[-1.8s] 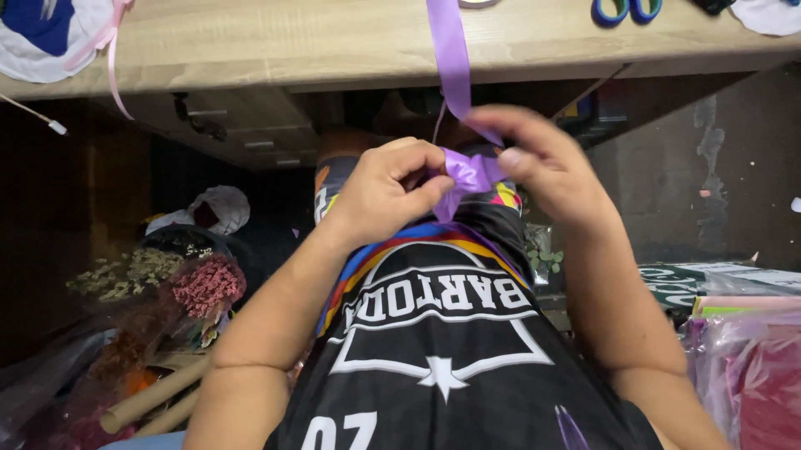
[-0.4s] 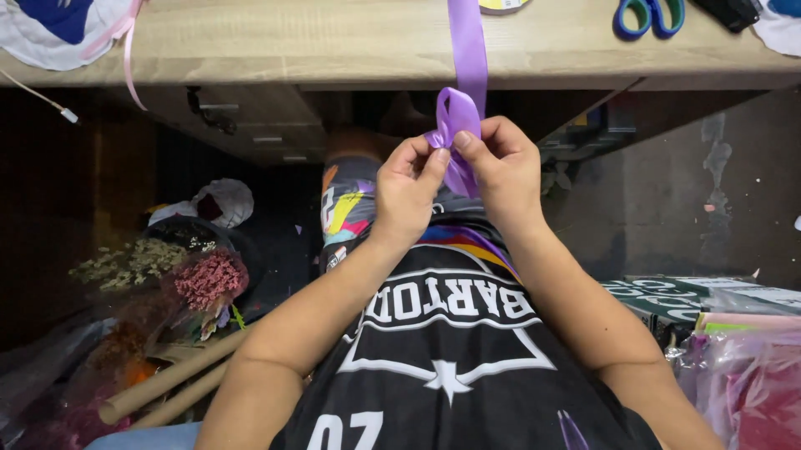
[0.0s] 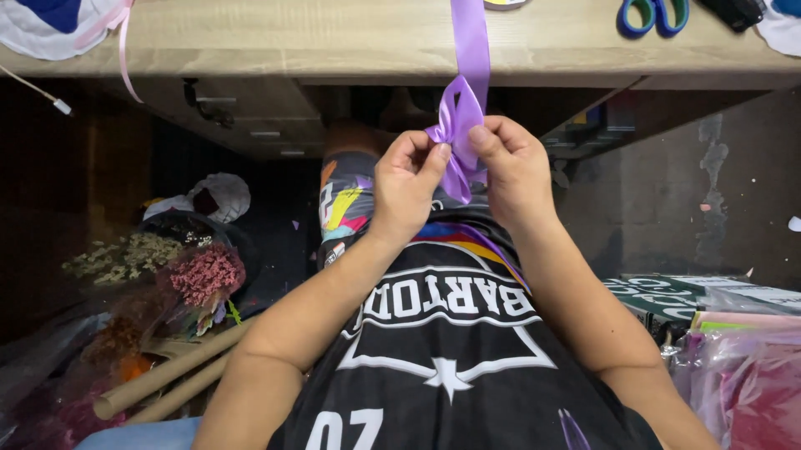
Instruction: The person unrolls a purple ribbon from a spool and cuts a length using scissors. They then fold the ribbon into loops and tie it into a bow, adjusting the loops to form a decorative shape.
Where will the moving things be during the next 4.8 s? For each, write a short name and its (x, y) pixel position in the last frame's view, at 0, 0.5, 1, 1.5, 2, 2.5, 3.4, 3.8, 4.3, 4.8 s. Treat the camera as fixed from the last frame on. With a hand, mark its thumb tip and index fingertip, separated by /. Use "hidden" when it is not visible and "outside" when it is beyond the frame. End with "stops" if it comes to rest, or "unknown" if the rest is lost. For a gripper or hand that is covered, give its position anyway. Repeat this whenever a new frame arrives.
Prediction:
purple satin ribbon: (456, 139) (451, 138) (447, 135) (456, 144) (461, 151) (464, 157) stops
left hand: (446, 146)/(443, 149) (445, 143)/(440, 151) (437, 146)/(433, 151) (445, 151)/(439, 156) (453, 160)/(450, 162) (456, 164)/(448, 169) (454, 163)/(452, 164) (453, 162)/(456, 167) (457, 163)/(456, 166) (456, 169)/(447, 162)
right hand: (466, 128)/(463, 131) (454, 150)/(461, 150) (449, 155)/(455, 152) (454, 162)/(460, 161) (460, 159)/(471, 154) (459, 167)/(471, 161) (461, 171)/(483, 157) (455, 176)/(465, 165) (467, 165)/(481, 168) (464, 167)/(472, 167)

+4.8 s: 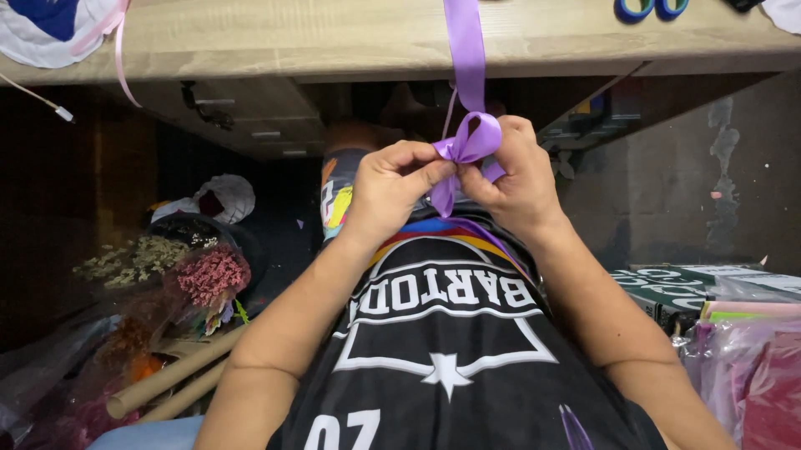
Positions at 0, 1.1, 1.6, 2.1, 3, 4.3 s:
purple satin ribbon: (461, 155) (456, 146) (453, 145) (449, 144) (480, 175) (427, 130)
left hand: (453, 164)/(444, 157) (447, 156)/(447, 157) (448, 151)/(444, 153) (440, 150)/(429, 156) (463, 181)/(465, 183) (427, 123)/(431, 126)
right hand: (462, 161)/(470, 161) (456, 156)/(462, 153) (463, 171)/(458, 152) (466, 176)/(452, 153) (461, 151)/(476, 172) (456, 177)/(459, 167)

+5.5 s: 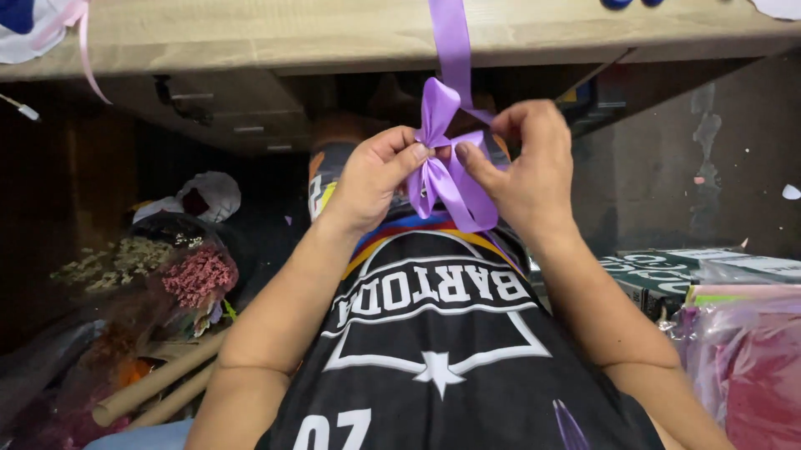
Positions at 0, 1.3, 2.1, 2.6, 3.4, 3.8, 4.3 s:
purple satin ribbon: (438, 153) (438, 117) (444, 118) (440, 112) (436, 121) (445, 131) (448, 134)
left hand: (431, 147)/(433, 152) (428, 112)/(431, 120) (432, 123)/(436, 128) (426, 120)/(426, 125) (423, 129)/(415, 131) (437, 135)/(436, 141) (439, 130)/(443, 134)
right hand: (461, 145)/(492, 130) (444, 121)/(454, 111) (454, 123)/(464, 122) (446, 128)/(453, 131) (442, 139)/(449, 139) (450, 137)/(459, 131) (448, 141)/(459, 135)

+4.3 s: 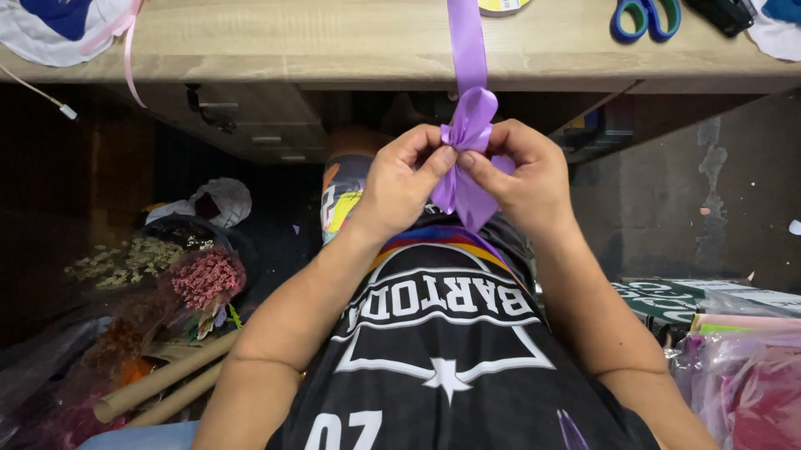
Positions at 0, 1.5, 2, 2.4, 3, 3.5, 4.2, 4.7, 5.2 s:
purple satin ribbon: (464, 149) (491, 140) (510, 145) (532, 147) (542, 136) (530, 126) (499, 115) stops
left hand: (456, 145)/(459, 149) (479, 144)/(479, 146) (501, 144)/(502, 144) (516, 147)/(520, 149) (534, 142)/(535, 146) (510, 134)/(509, 141) (488, 122)/(482, 125) (473, 120)/(473, 121) (481, 119)/(477, 126)
right hand: (464, 156)/(474, 151) (491, 153)/(501, 146) (506, 159)/(518, 151) (537, 161)/(538, 158) (536, 155)/(543, 147) (544, 142)/(552, 142) (515, 132)/(520, 123) (512, 171)/(506, 135) (522, 169)/(515, 133)

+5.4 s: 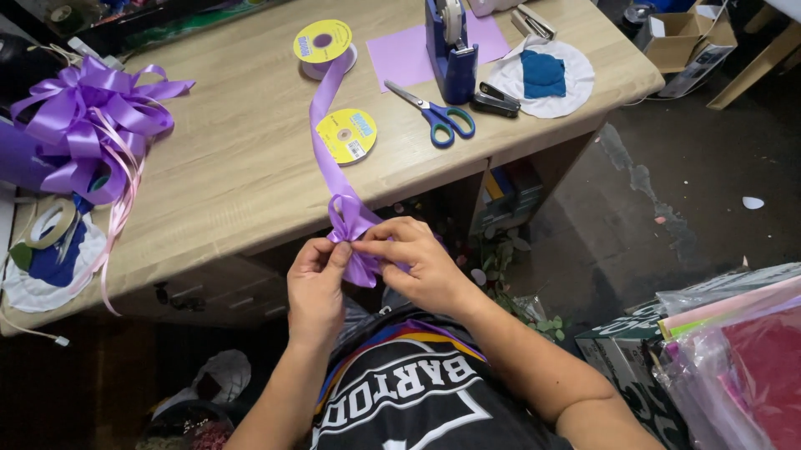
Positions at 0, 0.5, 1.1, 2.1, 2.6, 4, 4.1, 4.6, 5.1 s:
purple satin ribbon: (350, 238) (359, 245) (363, 245) (341, 234) (346, 241) (363, 265) (357, 261) (364, 246) (370, 239)
left hand: (347, 243)/(344, 249) (359, 250)/(355, 251) (368, 245)/(366, 247) (332, 226)/(337, 229) (333, 236)/(331, 236) (351, 268)/(352, 276) (346, 265)/(353, 269) (354, 247)/(363, 246) (365, 242)/(369, 242)
right hand: (379, 265)/(356, 248) (388, 267)/(363, 252) (386, 273)/(366, 250) (385, 257)/(376, 245) (405, 258)/(396, 261) (460, 235)/(462, 229) (479, 198)/(472, 202) (379, 209)/(393, 205) (371, 215)/(381, 212)

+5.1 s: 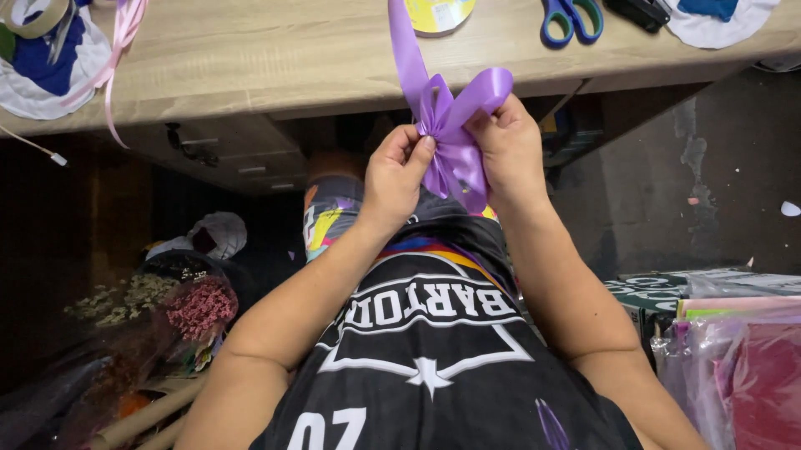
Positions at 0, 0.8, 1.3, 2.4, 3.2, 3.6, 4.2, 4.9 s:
left hand: (431, 138)/(434, 139) (424, 145)/(426, 149) (430, 146)/(431, 152) (426, 146)/(426, 151) (439, 148)/(435, 152) (432, 150)/(431, 153) (440, 151)/(438, 155) (443, 149)/(447, 152)
right hand: (457, 106)/(470, 106) (506, 109)/(499, 114) (465, 149)/(464, 141) (437, 151)/(445, 153) (443, 158)/(450, 168) (455, 150)/(457, 159) (450, 153)/(456, 150) (449, 162)/(455, 150)

